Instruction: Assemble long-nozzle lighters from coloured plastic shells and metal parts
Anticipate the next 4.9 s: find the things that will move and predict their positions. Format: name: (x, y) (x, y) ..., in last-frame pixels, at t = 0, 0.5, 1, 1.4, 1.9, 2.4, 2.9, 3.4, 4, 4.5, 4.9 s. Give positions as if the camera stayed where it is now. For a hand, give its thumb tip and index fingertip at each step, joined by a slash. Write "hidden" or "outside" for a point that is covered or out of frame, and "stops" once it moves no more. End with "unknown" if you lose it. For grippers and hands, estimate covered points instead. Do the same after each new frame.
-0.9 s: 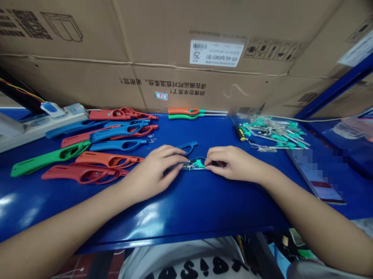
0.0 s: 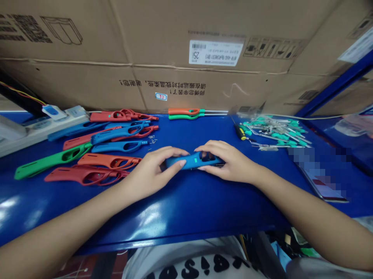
left hand: (186, 164)/(189, 156) (183, 171)/(187, 159) (182, 170)/(188, 159) (182, 170)/(187, 159) (180, 170)/(186, 160) (184, 167)/(188, 160) (183, 165)/(185, 156) (186, 173)/(183, 161) (188, 171)/(188, 165) (185, 165)/(187, 158) (185, 167)/(189, 159)
right hand: (202, 168)/(195, 153) (200, 172)/(197, 159) (202, 170)/(197, 159) (203, 170)/(198, 160) (202, 171)/(197, 160) (205, 167)/(199, 163) (208, 160)/(212, 156) (206, 156)/(204, 159) (202, 162)/(196, 161) (209, 158)/(208, 155) (206, 160)/(207, 160)

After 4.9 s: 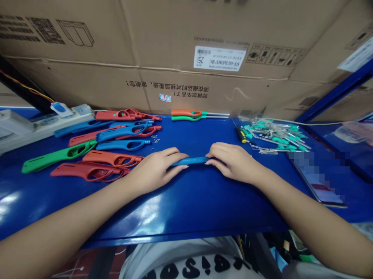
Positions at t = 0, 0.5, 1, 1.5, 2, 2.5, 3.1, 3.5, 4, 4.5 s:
blue lighter body with metal nozzle: (194, 161) (190, 151) (191, 160) (189, 161) (191, 165) (196, 160) (198, 162) (201, 162) (203, 166) (195, 167)
blue shell cover half: (190, 160) (185, 151) (187, 159) (185, 161) (188, 164) (192, 160) (193, 162) (196, 162) (198, 166) hidden
black and yellow screwdriver: (241, 136) (241, 136) (241, 136) (241, 136) (241, 136) (241, 136) (242, 134) (241, 132) (223, 129) (160, 145)
left hand: (187, 167)/(190, 159) (180, 157)/(181, 151) (186, 165)/(189, 161) (185, 167)/(186, 167) (184, 171)/(188, 166) (186, 167)/(192, 155) (183, 168)/(186, 158) (183, 168)/(189, 160) (184, 175)/(195, 165) (186, 178)/(197, 167)
right hand: (207, 161)/(208, 161) (224, 150)/(224, 141) (206, 163)/(205, 160) (205, 164)/(205, 162) (204, 168)/(204, 169) (209, 161)/(211, 159) (232, 137)/(240, 140) (240, 137)/(239, 129) (224, 125)/(223, 126) (170, 151)/(165, 142)

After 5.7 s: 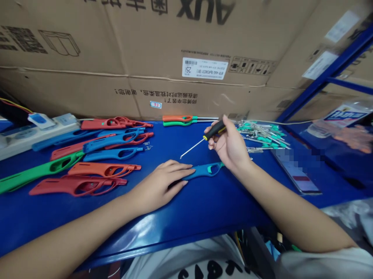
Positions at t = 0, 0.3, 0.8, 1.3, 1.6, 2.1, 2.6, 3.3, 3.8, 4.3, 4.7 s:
blue lighter body with metal nozzle: (202, 170) (205, 171) (204, 171) (203, 171) (203, 172) (203, 172) (203, 171) (200, 173) (198, 174) (196, 174) (195, 175)
black and yellow screwdriver: (212, 133) (215, 135) (212, 140) (210, 140) (211, 140) (211, 141) (211, 140) (204, 147) (205, 148) (201, 148) (196, 151)
left hand: (186, 182)/(198, 172) (188, 183)/(199, 170) (188, 178)/(190, 177) (188, 178)/(191, 176) (188, 179)/(192, 179) (188, 179)/(193, 178) (189, 179)/(194, 178) (190, 185)/(193, 186) (191, 186)/(193, 181) (187, 183)/(192, 172) (187, 183)/(190, 174)
right hand: (225, 110)/(214, 124) (222, 113)/(215, 126) (211, 125)/(211, 129) (209, 126)/(210, 129) (211, 124)/(212, 130) (211, 125)/(212, 130) (211, 124)/(213, 129) (202, 156)/(206, 129) (192, 160)/(203, 130) (192, 157)/(202, 128) (190, 164)/(196, 133)

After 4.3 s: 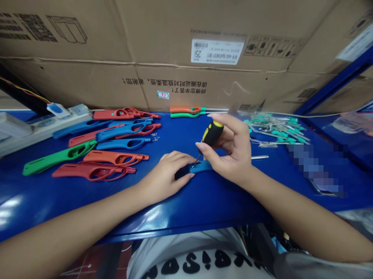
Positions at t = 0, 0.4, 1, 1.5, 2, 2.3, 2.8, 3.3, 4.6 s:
black and yellow screwdriver: (211, 136) (205, 140) (207, 138) (207, 138) (200, 135) (201, 136) (202, 140) (197, 136) (199, 141)
right hand: (199, 148)/(211, 117) (197, 156)/(205, 121) (200, 153)/(207, 120) (200, 152)/(209, 119) (193, 153)/(195, 116) (199, 147)/(193, 115) (194, 147)/(184, 131) (197, 128)/(183, 115) (199, 132)/(190, 118)

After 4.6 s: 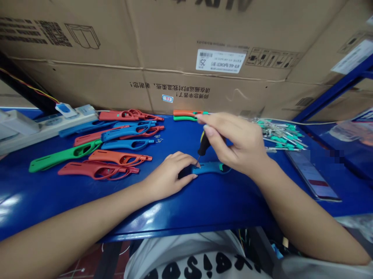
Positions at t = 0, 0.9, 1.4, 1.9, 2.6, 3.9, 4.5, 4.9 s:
right hand: (205, 136)/(196, 122) (202, 141)/(193, 126) (209, 135)/(195, 121) (202, 141)/(196, 128) (201, 142)/(195, 129) (211, 133)/(194, 125) (205, 135)/(198, 126) (209, 134)/(194, 123)

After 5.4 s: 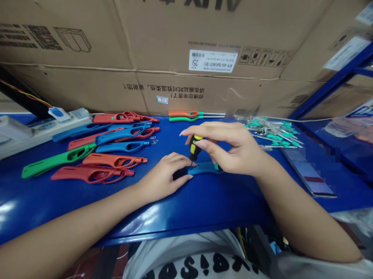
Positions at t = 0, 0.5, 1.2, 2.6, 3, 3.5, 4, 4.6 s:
blue lighter body with metal nozzle: (205, 168) (204, 168) (196, 162) (189, 123) stops
blue shell cover half: (200, 168) (200, 168) (190, 163) (185, 123) stops
black and yellow screwdriver: (196, 147) (197, 146) (228, 118) (239, 137) (239, 135) (238, 133) stops
blue plastic lighter shell: (119, 136) (119, 136) (119, 136) (119, 136) (134, 128) (127, 124) (200, 177) (189, 168)
left hand: (193, 176)/(197, 168) (193, 176)/(198, 168) (176, 170)/(184, 157) (177, 126)/(179, 122) (147, 129)/(142, 127) (129, 130)/(129, 133) (195, 182)/(192, 182) (175, 178)/(183, 163)
right hand: (198, 142)/(182, 136) (191, 147)/(184, 136) (220, 120)/(225, 116) (238, 142)/(236, 136) (234, 138)/(234, 136) (226, 128)/(226, 131) (213, 140)/(209, 143) (206, 174)/(204, 170)

